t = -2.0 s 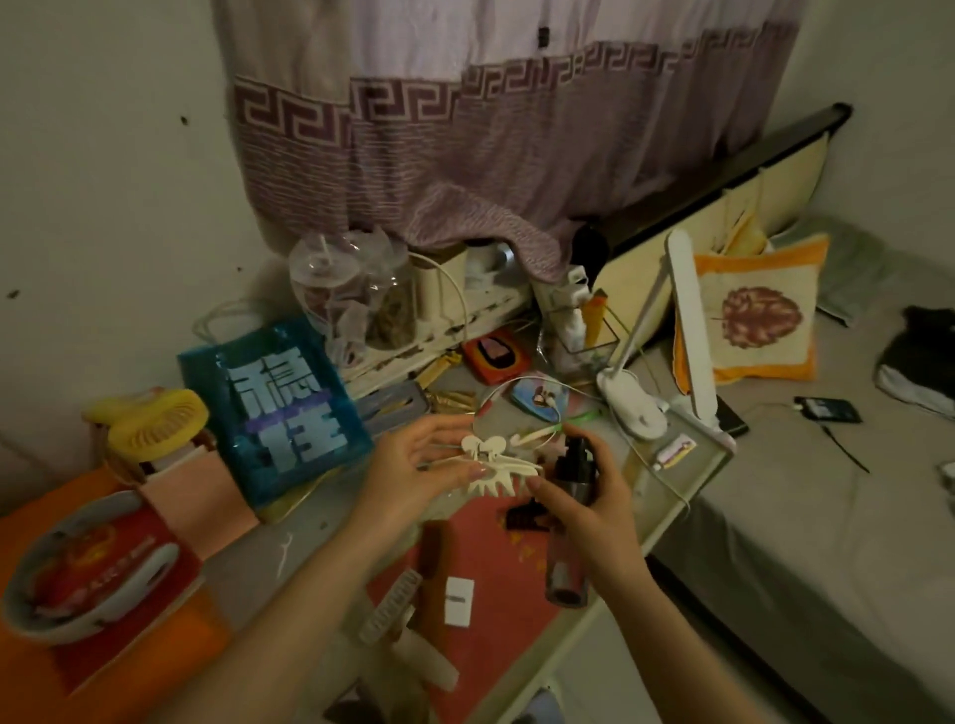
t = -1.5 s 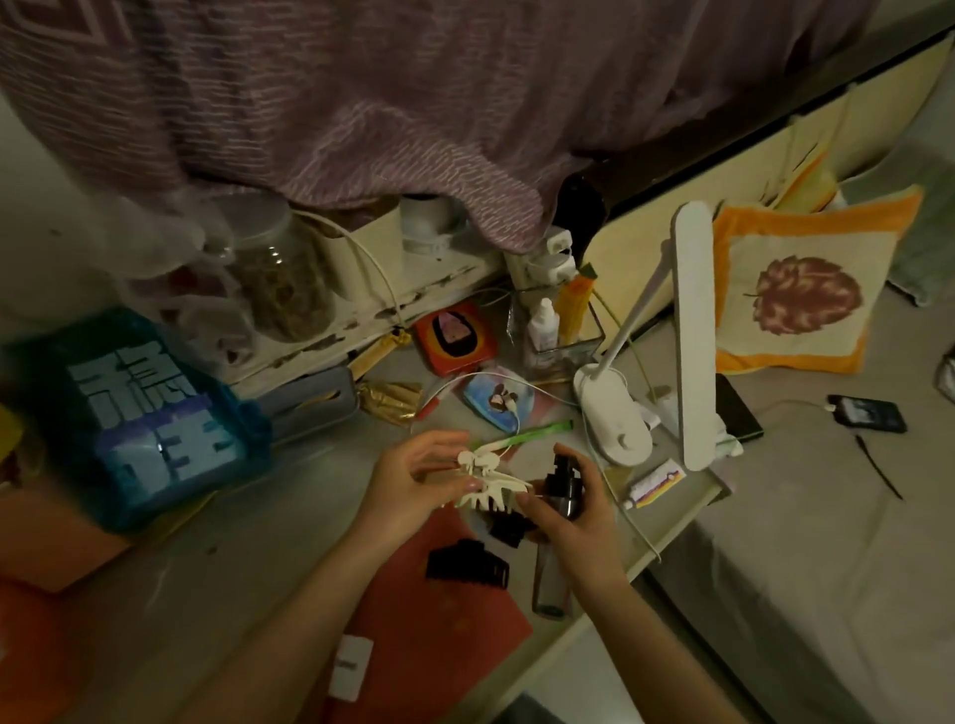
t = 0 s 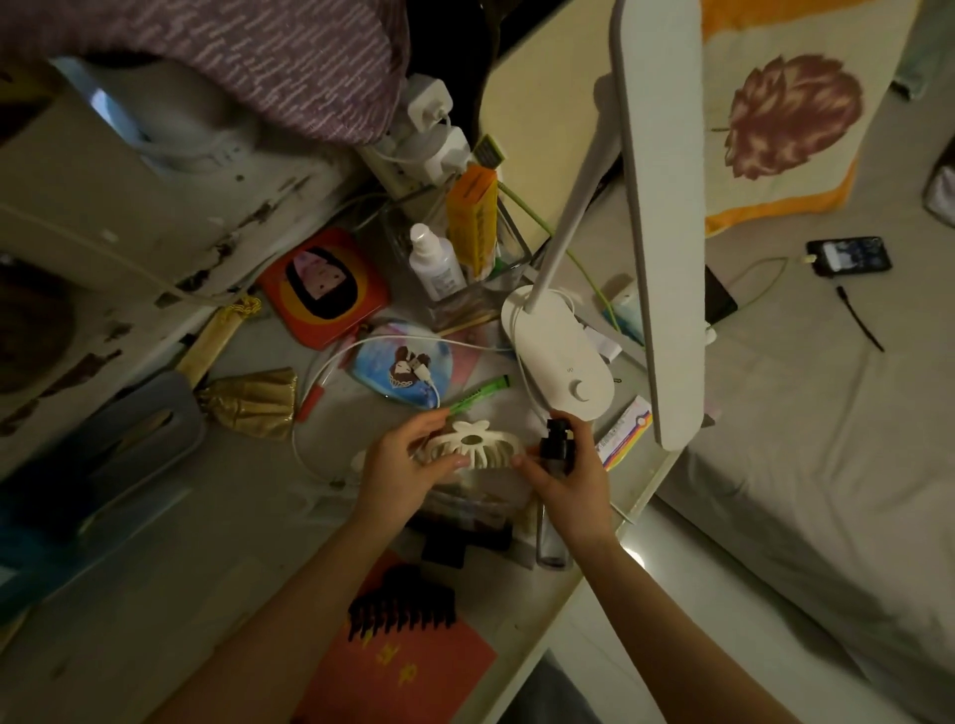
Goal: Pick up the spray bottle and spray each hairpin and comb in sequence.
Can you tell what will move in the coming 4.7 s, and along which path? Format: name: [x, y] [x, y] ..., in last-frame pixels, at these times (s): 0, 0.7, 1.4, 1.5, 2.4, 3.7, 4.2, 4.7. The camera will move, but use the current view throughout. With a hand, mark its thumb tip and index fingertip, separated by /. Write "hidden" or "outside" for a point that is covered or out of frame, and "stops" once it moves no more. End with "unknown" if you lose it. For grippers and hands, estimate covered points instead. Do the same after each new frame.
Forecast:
clear spray bottle with black pump: [555, 496] [386, 655] outside outside outside hidden hidden hidden
left hand: [466, 464]/[450, 415] [223, 723]/[157, 681] outside outside outside unknown
right hand: [513, 460]/[546, 412] [309, 644]/[320, 557] outside outside outside unknown

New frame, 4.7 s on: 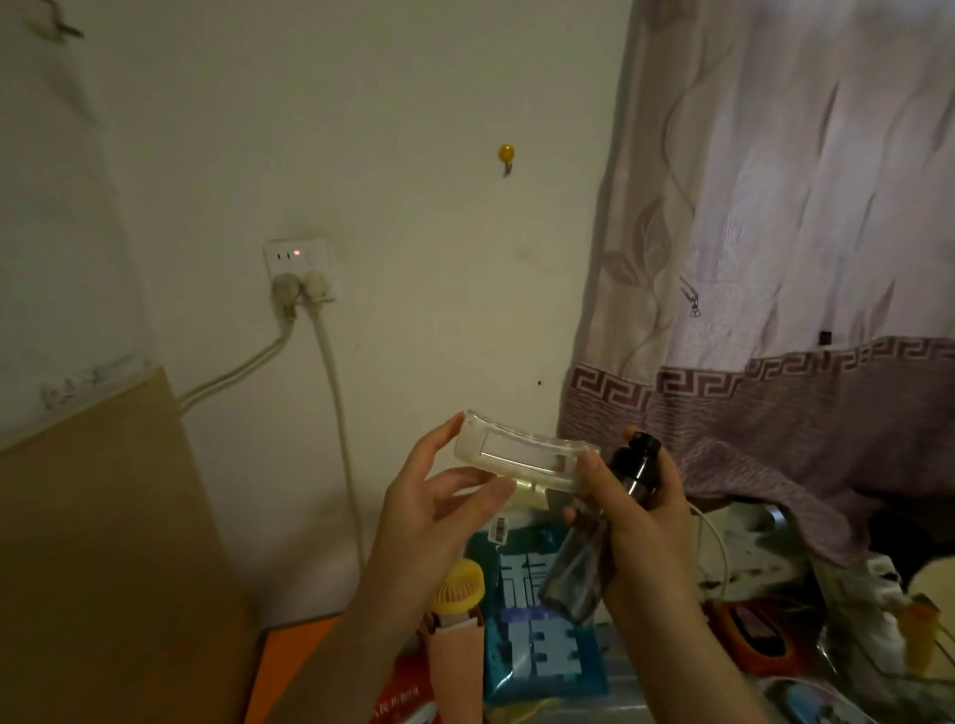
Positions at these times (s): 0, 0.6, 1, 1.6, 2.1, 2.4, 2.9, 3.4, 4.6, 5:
clear spray bottle with black pump: [600, 530] [557, 534] [565, 540] [642, 458] [612, 436] [621, 450] [606, 511] [585, 511] [630, 495] [634, 493]
clear rectangular claw clip: [522, 454] [500, 423] [484, 417] [473, 382] [464, 376] [459, 374] [460, 378] [474, 386] [536, 447] [546, 451]
left hand: [514, 494]/[475, 410] [464, 424]/[446, 367] [453, 406]/[433, 349] [437, 355]/[433, 304] [425, 345]/[432, 295] [421, 343]/[425, 295] [421, 346]/[429, 298] [440, 357]/[438, 307] [560, 508]/[539, 381] [551, 496]/[542, 388]
right hand: [582, 459]/[611, 426] [541, 452]/[585, 419] [533, 471]/[577, 409] [588, 381]/[621, 323] [565, 361]/[596, 329] [572, 384]/[602, 337] [555, 438]/[587, 412] [533, 465]/[594, 368] [582, 427]/[606, 400] [590, 423]/[607, 407]

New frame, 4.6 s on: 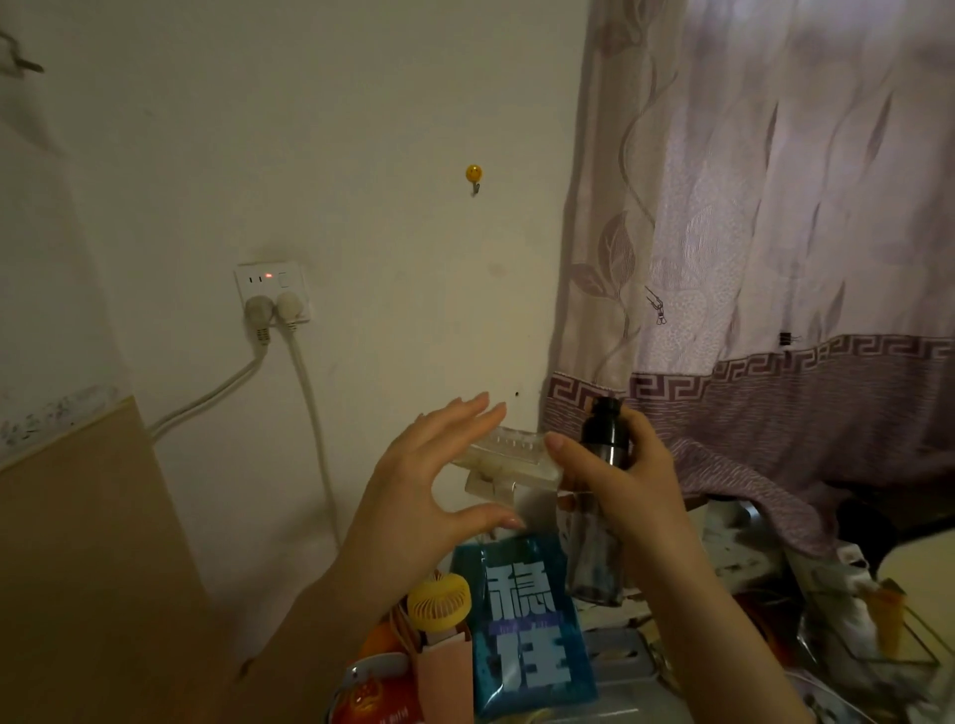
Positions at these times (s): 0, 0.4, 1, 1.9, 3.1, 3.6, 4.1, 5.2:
clear spray bottle with black pump: [598, 502] [603, 499] [605, 507] [622, 494] [589, 605] [603, 672] outside outside
clear rectangular claw clip: [507, 460] [517, 463] [513, 455] [477, 428] [513, 487] [544, 541] [632, 656] outside
left hand: [531, 518]/[506, 396] [524, 507]/[510, 402] [525, 499]/[518, 422] [445, 405]/[462, 378] [482, 463]/[498, 434] [512, 521]/[528, 483] [616, 639]/[604, 556] outside
right hand: [550, 438]/[573, 410] [558, 433]/[575, 417] [563, 439]/[588, 383] [568, 437]/[597, 397] [521, 570]/[597, 456] [546, 615]/[600, 522] outside/[697, 647] outside

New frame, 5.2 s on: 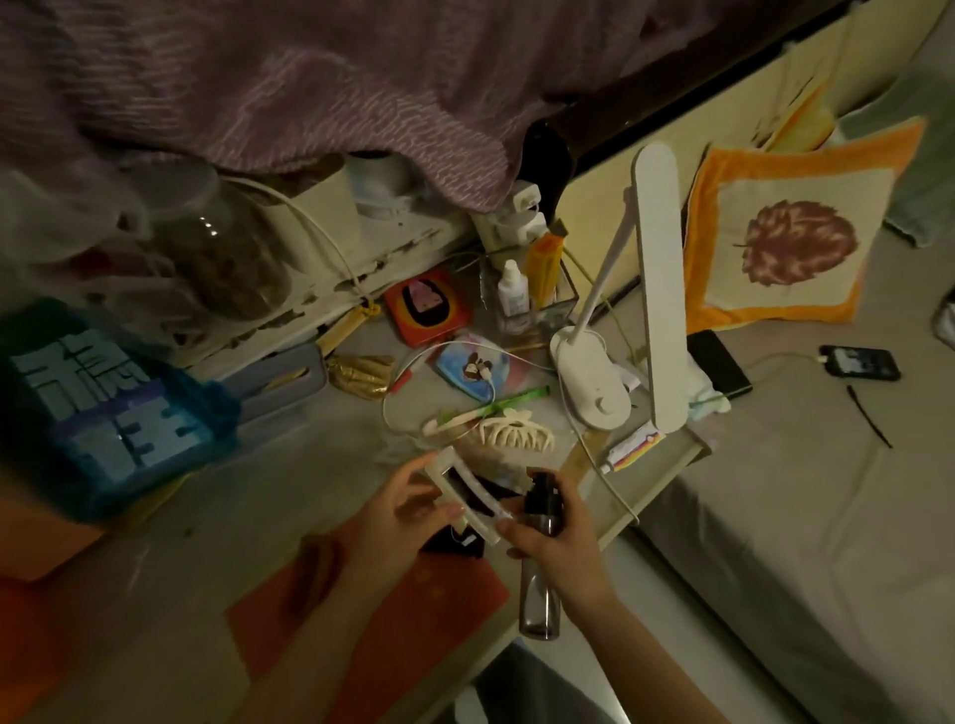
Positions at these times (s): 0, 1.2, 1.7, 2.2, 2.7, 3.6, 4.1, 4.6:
clear spray bottle with black pump: [540, 557] [401, 507] [403, 510] [414, 506] [365, 584] outside outside outside
clear rectangular claw clip: [467, 496] [354, 471] [364, 479] stops
translucent beige triangular claw clip: [269, 714] [269, 714] [269, 714] [269, 714] [269, 714] [269, 716] [259, 722] outside
left hand: [457, 512]/[444, 461] [341, 477]/[332, 440] [354, 483]/[348, 449] [328, 482]/[312, 452] [225, 624]/[191, 582] outside/[233, 703] outside/[213, 715] outside
right hand: [504, 528]/[521, 478] [371, 483]/[393, 441] [371, 481]/[399, 445] [380, 476]/[398, 438] [312, 562]/[323, 506] outside/[282, 673] outside/[281, 691] outside/[237, 693]

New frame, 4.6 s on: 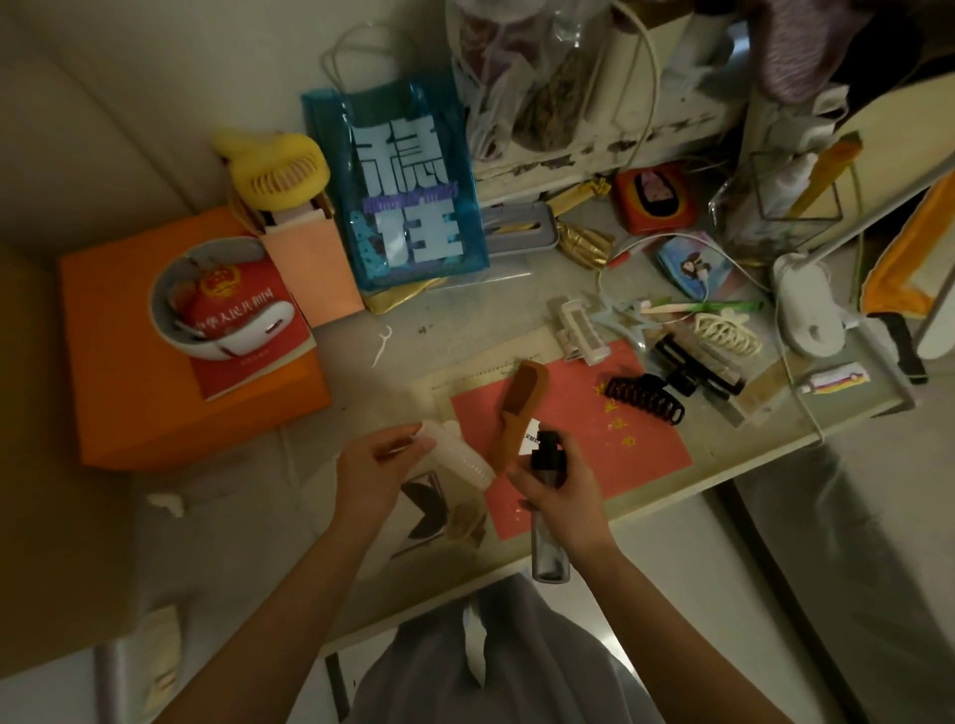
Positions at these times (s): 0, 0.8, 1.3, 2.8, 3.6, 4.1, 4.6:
clear spray bottle with black pump: [549, 508] [524, 364] [541, 91] hidden hidden hidden hidden
translucent beige triangular claw clip: [457, 452] [407, 284] outside hidden hidden hidden hidden
left hand: [429, 438]/[429, 424] [350, 289]/[330, 225] outside unknown
right hand: [507, 466]/[531, 430] [468, 311]/[499, 245] outside unknown

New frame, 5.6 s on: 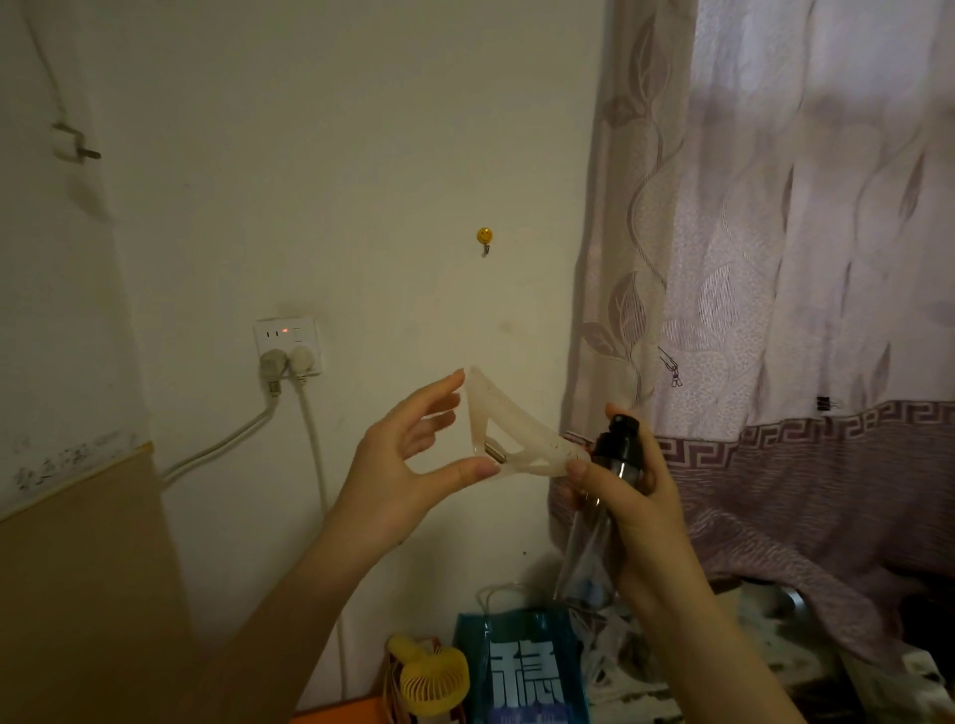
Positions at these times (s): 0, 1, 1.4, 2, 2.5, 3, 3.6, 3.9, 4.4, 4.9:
clear spray bottle with black pump: [600, 512] [584, 557] [615, 534] [634, 499] [637, 516] [651, 508] [663, 570] [653, 620] outside outside
translucent beige triangular claw clip: [510, 431] [510, 443] [502, 446] [511, 447] [516, 450] [537, 479] [552, 491] [561, 508] [598, 593] outside
left hand: [495, 471]/[467, 371] [492, 467]/[491, 396] [485, 469]/[484, 396] [492, 470]/[491, 395] [496, 475]/[497, 400] [514, 502]/[521, 425] [532, 516]/[536, 434] [538, 532]/[541, 455] [579, 624]/[582, 551] outside/[661, 694]
right hand: [567, 470]/[594, 407] [550, 503]/[569, 438] [567, 489]/[609, 409] [588, 446]/[607, 393] [591, 457]/[611, 418] [607, 451]/[630, 411] [612, 518]/[642, 431] [598, 580]/[625, 488] [627, 664]/[657, 593] outside

